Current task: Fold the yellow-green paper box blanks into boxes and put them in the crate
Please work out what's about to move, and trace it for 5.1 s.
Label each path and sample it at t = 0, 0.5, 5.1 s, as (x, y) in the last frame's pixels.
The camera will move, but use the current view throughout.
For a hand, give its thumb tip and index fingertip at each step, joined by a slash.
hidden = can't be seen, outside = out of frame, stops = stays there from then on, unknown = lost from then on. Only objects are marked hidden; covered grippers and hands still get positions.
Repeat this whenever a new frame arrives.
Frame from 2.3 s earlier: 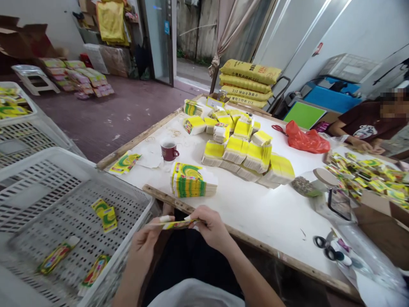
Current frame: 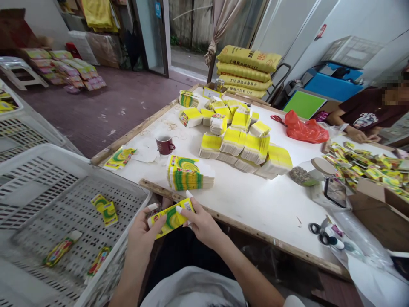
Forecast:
right hand: (186, 222)/(176, 211) (190, 223)/(182, 217) (176, 225)/(171, 218)

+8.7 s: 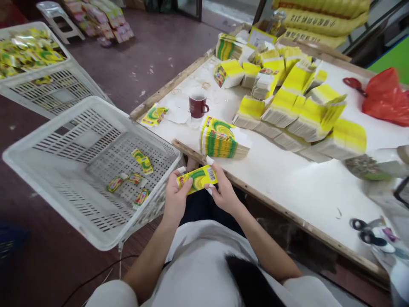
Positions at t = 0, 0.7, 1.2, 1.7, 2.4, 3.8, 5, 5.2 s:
yellow-green paper box blank: (197, 179) (170, 174) (152, 171) (152, 171) (152, 171) (152, 171) (152, 171) hidden
yellow-green paper box blank: (221, 129) (220, 129) (189, 158) (194, 177) (204, 178) (194, 179) hidden hidden
left hand: (193, 177)/(184, 170) (140, 176)/(116, 172) (169, 188)/(180, 166) (182, 176)/(190, 174) (215, 193)/(202, 169) (189, 174)/(180, 166) (147, 173)/(130, 168) (171, 172)/(162, 166)
right hand: (206, 183)/(208, 160) (231, 137)/(233, 135) (208, 169)/(212, 161) (201, 187)/(203, 182) (215, 186)/(212, 182) (209, 186)/(199, 177) (227, 137)/(233, 135) (227, 139)/(233, 133)

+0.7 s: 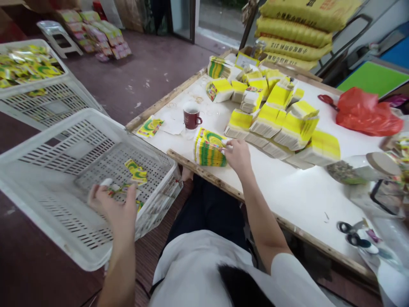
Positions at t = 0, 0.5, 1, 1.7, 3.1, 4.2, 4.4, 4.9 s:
yellow-green paper box blank: (166, 184) (147, 181) (147, 181) (147, 181) (147, 181) (147, 181) hidden hidden
yellow-green paper box blank: (214, 140) (184, 168) (189, 186) (199, 186) (190, 188) hidden hidden hidden
yellow-green paper box blank: hidden (214, 140) (214, 140) (214, 140) (214, 140) (213, 140) (213, 137) (168, 184)
left hand: (136, 186)/(111, 182) (165, 197)/(176, 175) (178, 185)/(186, 183) (210, 201)/(197, 178) (185, 183)/(176, 175) (143, 182)/(126, 178) (167, 181)/(158, 176) (155, 183)/(176, 179)
right hand: (224, 147)/(226, 145) (203, 178)/(207, 170) (196, 196)/(199, 191) (210, 195)/(207, 191) (204, 195)/(195, 186) (221, 147)/(226, 145) (221, 149)/(226, 143) (182, 208)/(187, 192)

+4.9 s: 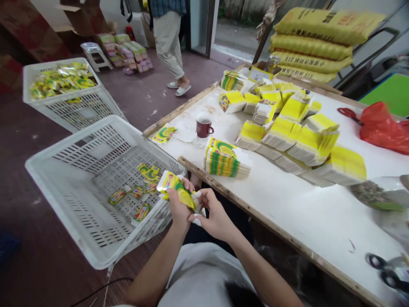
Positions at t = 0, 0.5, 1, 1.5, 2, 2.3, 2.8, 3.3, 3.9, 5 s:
yellow-green paper box blank: (179, 191) (198, 194) (211, 198) (209, 195) (211, 199) (209, 199) (203, 194) (202, 196) (201, 195) hidden
left hand: (167, 190)/(186, 187) (173, 188)/(182, 178) (216, 215)/(203, 186) (214, 209)/(201, 188) (213, 210)/(204, 191) (209, 212)/(207, 192) (202, 197)/(191, 188) (201, 195)/(190, 186) (199, 194)/(189, 188) (164, 192)/(151, 186)
right hand: (190, 217)/(196, 200) (219, 196)/(211, 197) (222, 196)/(219, 179) (216, 194)/(217, 180) (211, 194)/(203, 184) (204, 207)/(201, 185) (220, 198)/(216, 181) (215, 201)/(210, 198) (212, 200)/(208, 192) (230, 159)/(236, 156)

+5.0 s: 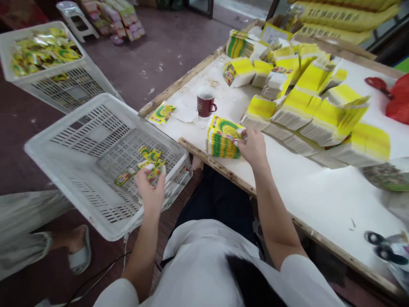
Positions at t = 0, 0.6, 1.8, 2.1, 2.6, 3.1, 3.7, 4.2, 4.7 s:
yellow-green paper box blank: (227, 130) (181, 177) (201, 175) (202, 176) (215, 185) (210, 186) (206, 181) (207, 178) hidden
left hand: (165, 175)/(151, 170) (171, 175)/(193, 176) (199, 178)/(200, 174) (179, 172)/(181, 162) (216, 201)/(207, 172) (212, 196)/(207, 170) (199, 177)/(189, 168) (202, 177)/(194, 168) unknown
right hand: (233, 140)/(240, 137) (194, 199)/(202, 186) (211, 181)/(206, 176) (219, 179)/(212, 176) (221, 183)/(222, 163) (212, 191)/(203, 174) (219, 186)/(210, 180) (217, 185)/(218, 164) (238, 136)/(239, 135)

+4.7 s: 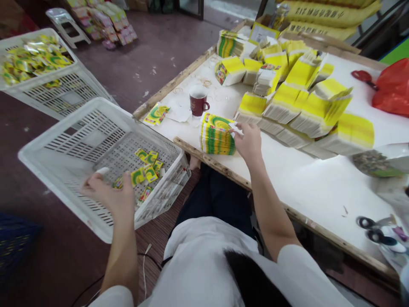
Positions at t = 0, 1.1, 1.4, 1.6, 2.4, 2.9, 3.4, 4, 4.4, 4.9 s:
yellow-green paper box blank: (220, 124) (180, 181) (194, 177) (194, 178) (205, 182) (198, 173) (196, 177) (198, 174) hidden hidden
yellow-green paper box blank: hidden (220, 124) (220, 124) (220, 124) (220, 124) (220, 124) (220, 124) (220, 124) (220, 124) (202, 143)
right hand: (232, 132)/(232, 130) (188, 201)/(196, 187) (206, 181)/(206, 179) (217, 177)/(209, 181) (201, 188)/(198, 166) (213, 178)/(207, 164) (212, 183)/(204, 177) (208, 178)/(208, 157) (229, 131)/(233, 127) (215, 156)/(221, 149)

